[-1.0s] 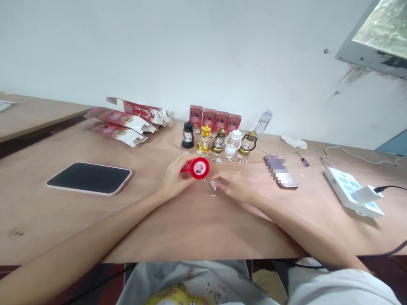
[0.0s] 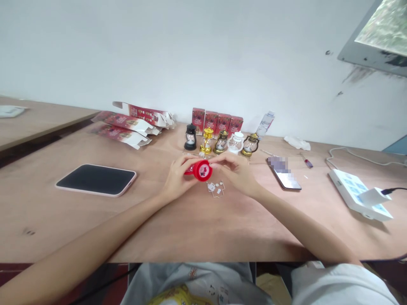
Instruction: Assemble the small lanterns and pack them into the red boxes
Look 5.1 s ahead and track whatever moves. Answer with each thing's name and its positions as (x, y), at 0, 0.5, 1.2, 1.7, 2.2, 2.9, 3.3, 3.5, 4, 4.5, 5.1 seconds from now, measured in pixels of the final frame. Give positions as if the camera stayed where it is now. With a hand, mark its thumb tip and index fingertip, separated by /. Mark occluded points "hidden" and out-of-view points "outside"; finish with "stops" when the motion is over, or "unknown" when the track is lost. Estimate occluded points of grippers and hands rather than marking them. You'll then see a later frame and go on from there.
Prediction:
left hand: (203, 176)/(202, 162) (198, 174)/(201, 158) (202, 176)/(198, 160) (200, 180)/(200, 159) (204, 181)/(202, 161) (204, 184)/(204, 162) (204, 182)/(204, 161) (205, 182)/(203, 161) (204, 182)/(204, 162) (206, 182)/(205, 163) (204, 177)/(201, 158)
right hand: (212, 165)/(210, 164) (205, 167)/(205, 167) (212, 160)/(216, 158) (201, 184)/(199, 162) (222, 179)/(217, 177) (213, 166)/(214, 169) (211, 165)/(211, 167) (223, 175)/(221, 178) (221, 180)/(222, 181) (207, 169)/(206, 173) (219, 170)/(211, 165)

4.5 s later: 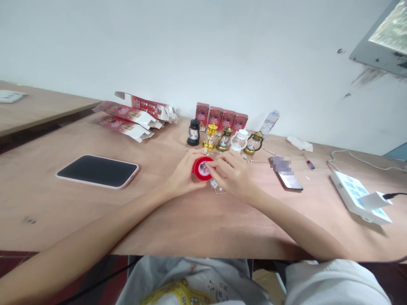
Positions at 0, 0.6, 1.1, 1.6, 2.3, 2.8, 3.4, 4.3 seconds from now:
white battery cover: (214, 184) (214, 184) (216, 182) (213, 163) (209, 165) (209, 165) (205, 173) (202, 173)
left hand: (208, 179)/(209, 159) (207, 173)/(205, 154) (205, 172)/(203, 152) (204, 174)/(206, 156) (205, 173)/(204, 156) (206, 172)/(203, 154) (210, 177)/(200, 165) (207, 175)/(196, 166)
right hand: (211, 166)/(210, 169) (224, 166)/(215, 162) (216, 183)/(212, 182) (216, 163)/(214, 160) (211, 170)/(214, 170) (212, 168)/(215, 173) (208, 177)/(214, 187) (200, 175)/(213, 161)

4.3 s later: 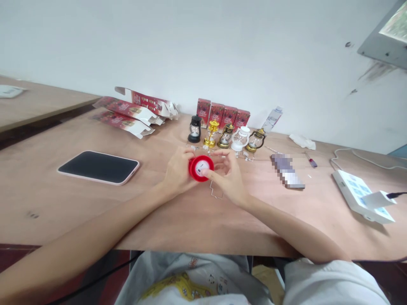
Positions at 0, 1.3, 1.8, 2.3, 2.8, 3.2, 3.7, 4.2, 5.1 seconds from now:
red mini lantern: (201, 168) (204, 174) (203, 165) (206, 172) (207, 171) (211, 176) (211, 176) (211, 177) (214, 180)
white battery cover: (203, 169) (206, 174) (207, 168) (213, 177) (214, 175) (217, 181) (216, 182) (217, 183) (218, 185)
left hand: (208, 172)/(196, 162) (208, 172)/(202, 164) (204, 170)/(206, 156) (207, 173)/(213, 165) (209, 176)/(216, 163) (214, 183)/(221, 166) (213, 181)/(221, 167) (212, 181)/(224, 172) (218, 188)/(223, 170)
right hand: (201, 172)/(214, 158) (203, 175)/(210, 170) (222, 187)/(222, 184) (216, 190)/(220, 188) (216, 189)/(220, 190) (224, 182)/(225, 186) (223, 184)/(223, 187) (224, 184)/(224, 188) (228, 187)/(228, 188)

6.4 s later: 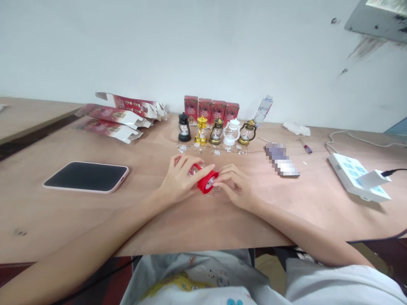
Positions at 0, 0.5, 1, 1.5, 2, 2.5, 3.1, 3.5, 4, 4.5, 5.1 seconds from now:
red mini lantern: (202, 177) (202, 177) (168, 147) (180, 153) (193, 157) (195, 160) (196, 161) (196, 160) (197, 162) (200, 160) (204, 157)
thin wire lantern handle: (209, 192) (209, 192) (209, 192) (210, 175) (216, 167) (217, 169) (218, 170) (218, 170) (220, 170) (222, 163) (220, 148)
white battery cover: (210, 183) (210, 183) (158, 140) hidden hidden hidden hidden hidden hidden hidden hidden
left hand: (207, 180)/(215, 165) (205, 178)/(210, 167) (172, 143)/(171, 143) (179, 146)/(177, 147) (190, 157)/(191, 148) (191, 161)/(193, 148) (190, 162)/(194, 147) (190, 163)/(195, 146) (190, 166)/(193, 147) (199, 162)/(191, 152) (207, 170)/(193, 162)
right hand: (216, 183)/(214, 184) (214, 184)/(218, 183) (208, 191)/(199, 188) (218, 175)/(213, 174) (225, 161)/(226, 165) (225, 163)/(225, 166) (225, 163)/(225, 167) (225, 164)/(225, 168) (224, 164)/(224, 170) (226, 159)/(225, 163) (213, 207)/(212, 195)

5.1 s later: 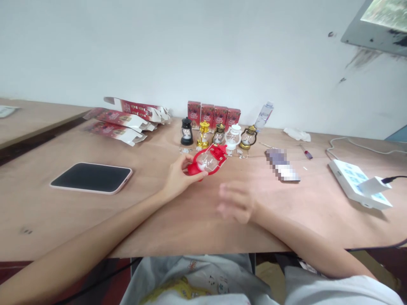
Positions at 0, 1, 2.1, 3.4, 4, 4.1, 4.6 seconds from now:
red mini lantern: (207, 161) (239, 162) stops
red cardboard lantern box: (120, 119) (126, 122) (200, 167) (193, 173) (188, 178) stops
left hand: (208, 174)/(195, 166) (138, 127)/(133, 119) (200, 178)/(211, 176) (203, 192)/(201, 186) (202, 197)/(207, 191) (202, 199)/(206, 194) (206, 200)/(207, 199)
right hand: (214, 210)/(213, 198) (236, 165)/(252, 147) (219, 186)/(219, 180) (217, 191)/(214, 179) (219, 192)/(214, 185) (217, 196)/(213, 186) (213, 197)/(214, 191)

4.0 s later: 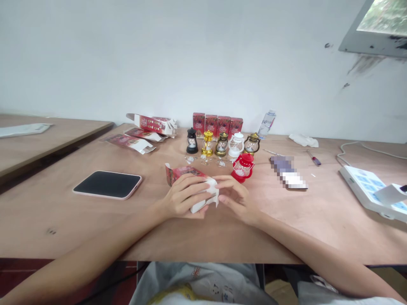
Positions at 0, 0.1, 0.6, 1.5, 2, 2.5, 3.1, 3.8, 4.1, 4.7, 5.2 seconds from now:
red mini lantern: (242, 168) (242, 168) (242, 168) (242, 168) (249, 159) (201, 152) (208, 163) (214, 177) hidden hidden hidden
red cardboard lantern box: (191, 184) (191, 185) (189, 184) (194, 179) (205, 178) (205, 186) (207, 183) (208, 182) (204, 183) (202, 182) (274, 100)
left hand: (206, 203)/(210, 196) (206, 204)/(209, 200) (210, 206)/(210, 205) (201, 177)/(193, 153) (209, 190)/(194, 162) (211, 193)/(196, 165) (210, 195)/(193, 164) (210, 200)/(208, 168) (207, 195)/(205, 167) (209, 200)/(203, 159) (211, 202)/(214, 180)
right hand: (222, 198)/(217, 190) (219, 201)/(216, 192) (216, 202)/(217, 197) (217, 199)/(205, 194) (245, 161)/(260, 144) (202, 149)/(214, 120) (200, 169)/(200, 159) (217, 163)/(206, 132) (207, 171)/(194, 157) (208, 184)/(192, 164) (271, 106)/(284, 85)

